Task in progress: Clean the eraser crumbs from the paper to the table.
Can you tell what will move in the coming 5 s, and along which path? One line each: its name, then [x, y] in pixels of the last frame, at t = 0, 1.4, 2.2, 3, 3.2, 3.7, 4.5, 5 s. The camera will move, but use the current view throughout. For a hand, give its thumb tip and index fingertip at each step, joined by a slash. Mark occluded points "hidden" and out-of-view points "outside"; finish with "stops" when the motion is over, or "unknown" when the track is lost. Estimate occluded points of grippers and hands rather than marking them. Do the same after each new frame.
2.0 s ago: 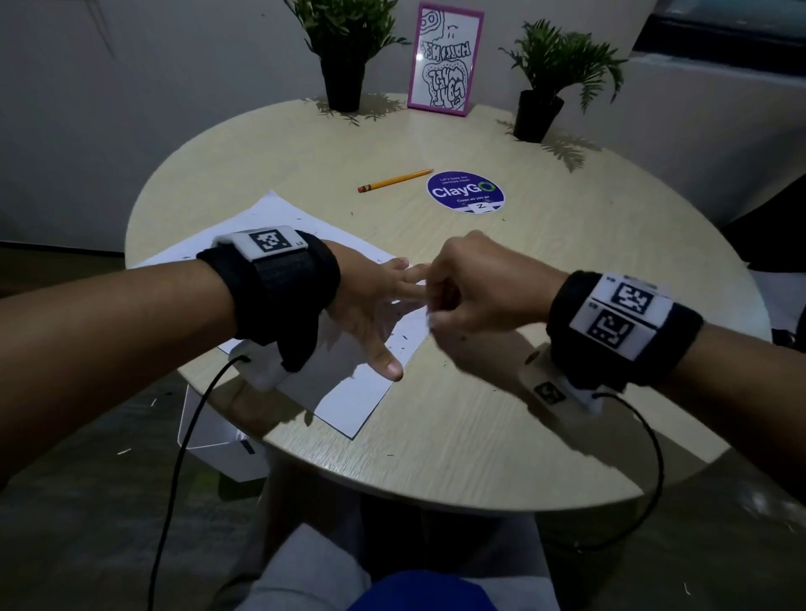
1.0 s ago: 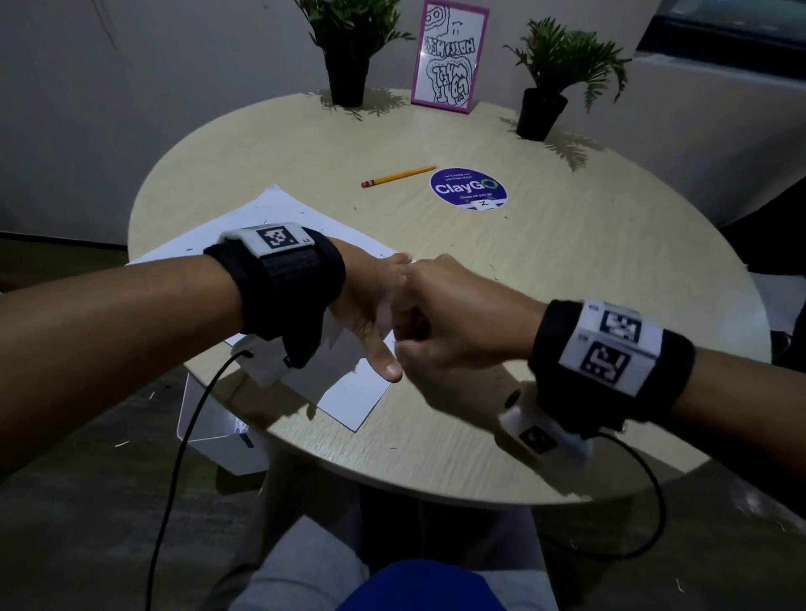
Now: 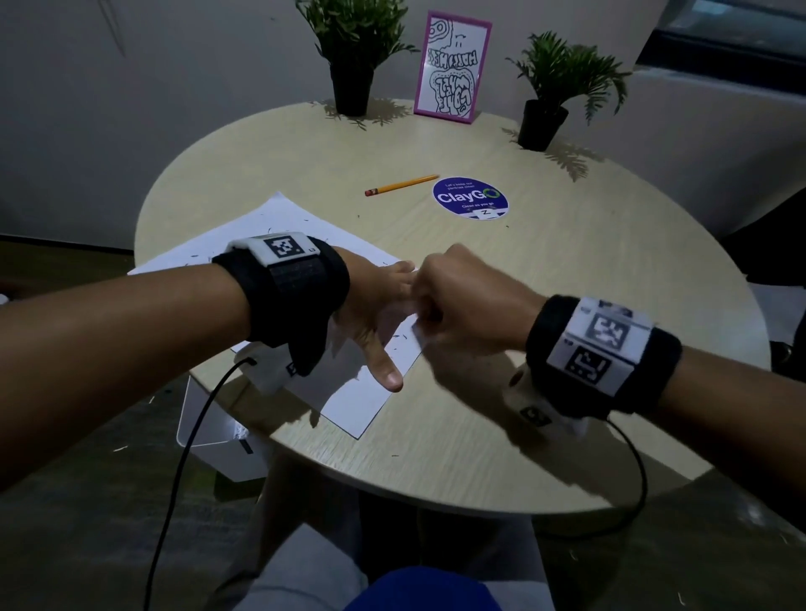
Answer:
small white eraser: hidden [439, 307] [423, 327] [439, 299] [437, 299] [432, 299] [422, 299] [418, 299]
left hand: [401, 386]/[435, 323] [408, 367]/[446, 282] [408, 374]/[441, 294] [400, 377]/[437, 281] [402, 374]/[425, 316] [397, 384]/[434, 286] [399, 357]/[429, 284] [394, 358]/[409, 311]
right hand: [428, 325]/[435, 327] [440, 312]/[437, 309] [429, 322]/[433, 320] [445, 294]/[450, 296] [419, 347]/[422, 347] [440, 298]/[441, 295] [428, 296]/[433, 294] [405, 334]/[399, 330]

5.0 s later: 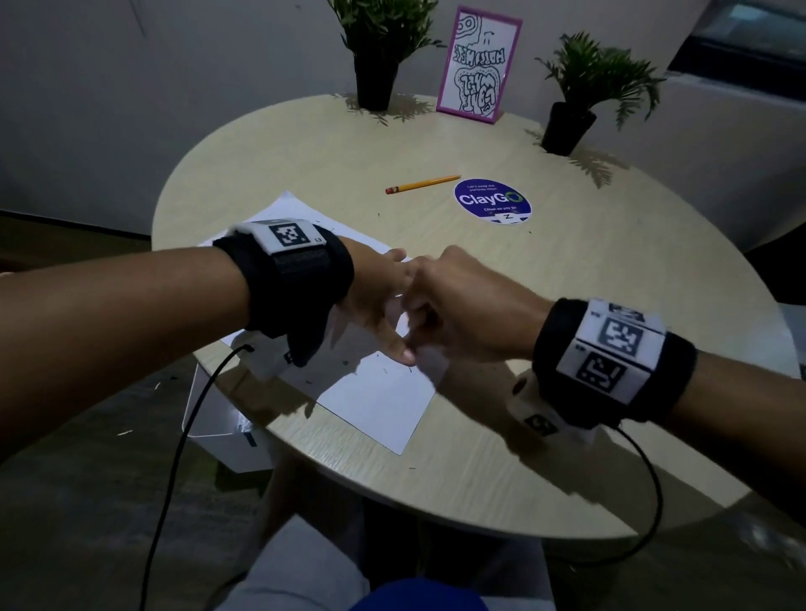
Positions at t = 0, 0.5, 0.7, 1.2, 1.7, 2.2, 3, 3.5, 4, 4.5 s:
white paper sheet: [343, 315] [343, 315] [343, 315] [343, 315] [347, 299] [376, 272] [368, 271] stops
small white eraser: [439, 304] [434, 304] [437, 308] [444, 318] [462, 301] [457, 320] [434, 296] [432, 301] [436, 313] [437, 345]
left hand: [413, 364]/[428, 316] [408, 373]/[447, 289] [414, 395]/[403, 348] [402, 379]/[450, 282] [362, 367]/[429, 253] [412, 336]/[445, 267] [413, 357]/[447, 272] stops
right hand: [425, 340]/[420, 336] [437, 302]/[443, 302] [422, 335]/[413, 346] [447, 313]/[453, 313] [474, 298]/[479, 318] [464, 318]/[453, 322] [450, 295]/[432, 295] [437, 299]/[432, 298] [454, 310]/[439, 313] [462, 342]/[450, 350]

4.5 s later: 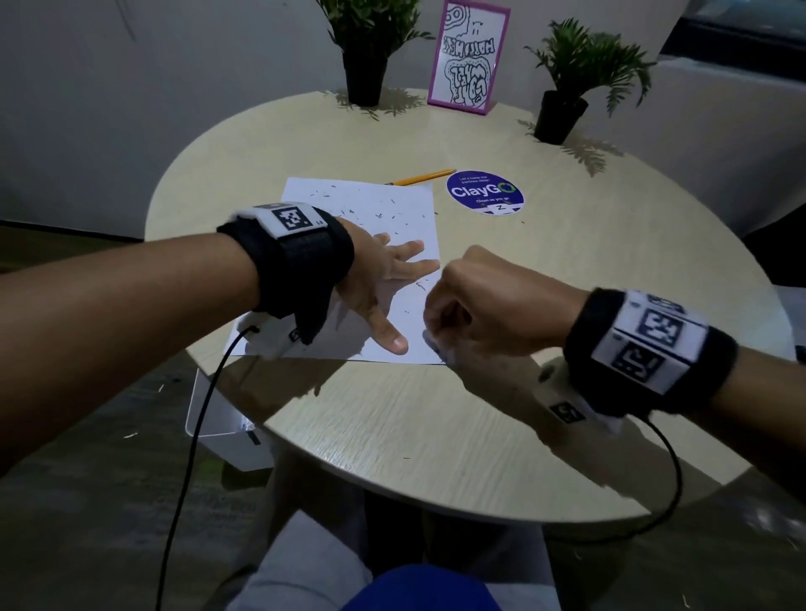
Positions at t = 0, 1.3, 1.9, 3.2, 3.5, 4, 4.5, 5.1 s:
small white eraser: [429, 336] [419, 307] [431, 360] [440, 367] [436, 283] [438, 300] [419, 351] [451, 353]
right hand: [454, 333]/[442, 342] [434, 302]/[421, 304] [445, 356]/[440, 362] [450, 366]/[447, 368] [436, 284]/[432, 279] [440, 300]/[440, 298] [425, 348]/[431, 351] [465, 344]/[452, 346]

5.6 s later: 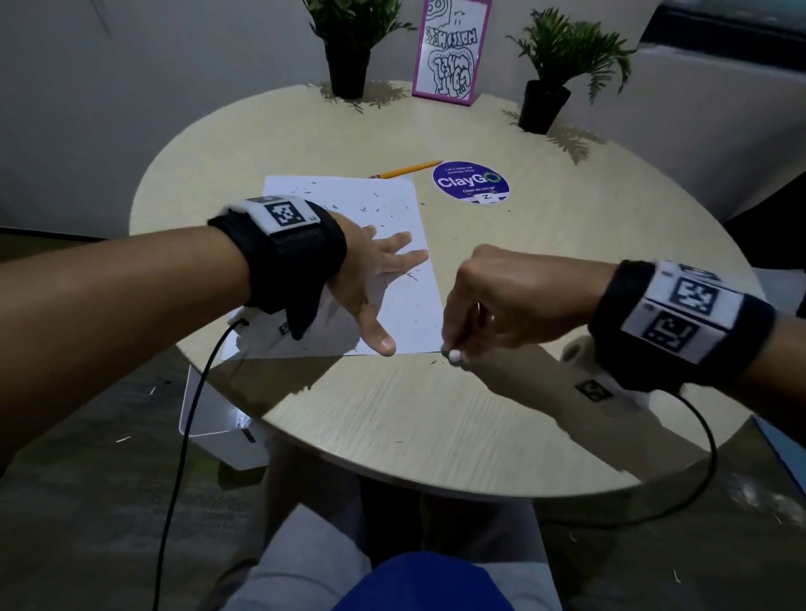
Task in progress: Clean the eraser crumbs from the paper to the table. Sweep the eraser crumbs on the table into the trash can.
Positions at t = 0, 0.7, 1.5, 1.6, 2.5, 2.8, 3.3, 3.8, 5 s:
white paper sheet: [343, 261] [343, 261] [343, 261] [343, 261] [342, 263] [346, 262] [351, 255] [367, 129] [403, 68]
small white eraser: [455, 357] [409, 291] [433, 272] [448, 247] hidden hidden hidden hidden [451, 254]
dark eraser crumbs: [349, 203] [349, 203] [349, 203] [349, 203] [349, 203] [349, 203] [352, 243] [373, 223] [429, 291]
left hand: [387, 352]/[421, 249] [389, 351]/[425, 254] [386, 347]/[423, 244] [387, 315]/[416, 208] [318, 245]/[262, 231] [312, 246]/[285, 228] [264, 199]/[259, 197] [252, 16]/[246, 73] [318, 91]/[314, 102]
right hand: [460, 353]/[454, 357] [417, 286]/[408, 283] [439, 280]/[435, 275] [447, 252]/[447, 245] [443, 248]/[456, 247] [388, 257]/[392, 209] [399, 252]/[409, 213] [436, 146]/[439, 137] [448, 161]/[459, 156]

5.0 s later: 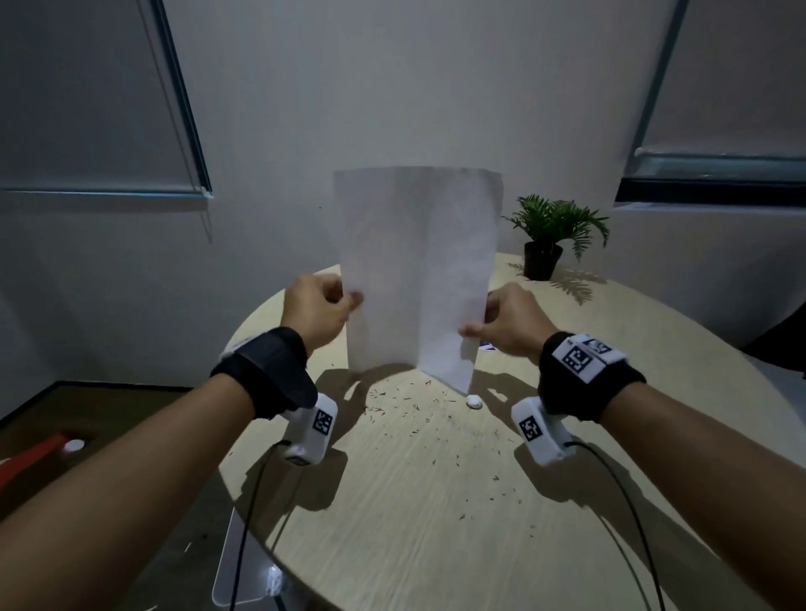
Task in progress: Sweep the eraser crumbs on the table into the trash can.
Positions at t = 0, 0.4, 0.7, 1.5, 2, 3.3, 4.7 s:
white paper sheet: [418, 271] [447, 238] [514, 266] [576, 332] stops
yellow pencil: [432, 327] [432, 327] [432, 327] [432, 327] [432, 327] [552, 335] [566, 345]
left hand: [358, 290]/[355, 297] [368, 294]/[365, 297] [401, 390]/[403, 358] [421, 370]/[419, 345] [433, 372]/[426, 343] [429, 399]/[412, 382] [432, 393]/[416, 376]
right hand: [460, 327]/[470, 322] [514, 258]/[524, 275] [569, 285]/[581, 293] [602, 333]/[628, 327] [569, 368]/[571, 351] [562, 332]/[561, 319] [562, 329]/[568, 333]

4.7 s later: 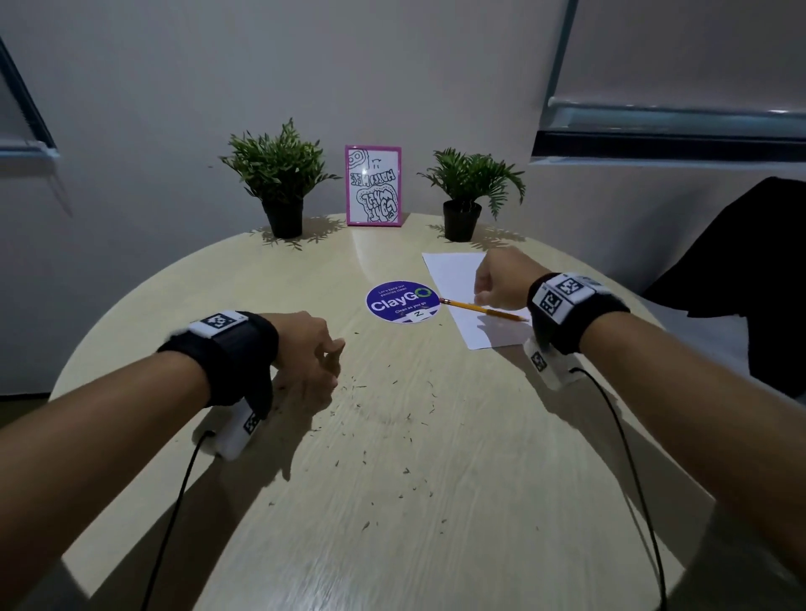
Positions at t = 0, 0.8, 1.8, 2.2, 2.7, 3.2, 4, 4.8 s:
dark eraser crumbs: [382, 422] [368, 432] [337, 425] [332, 420] [319, 420] [329, 422] [350, 436] [331, 431]
left hand: [340, 379]/[324, 361] [296, 434]/[310, 403] [282, 449]/[294, 386] [281, 451]/[298, 378] [275, 453]/[297, 381] [279, 460]/[274, 412] [312, 389]/[314, 399] [457, 478]/[454, 404]
right hand: [478, 294]/[484, 297] [369, 401]/[405, 351] [329, 415]/[370, 362] [327, 423]/[370, 355] [293, 411]/[329, 361] [353, 440]/[377, 376] [345, 499]/[373, 397] outside/[539, 475]

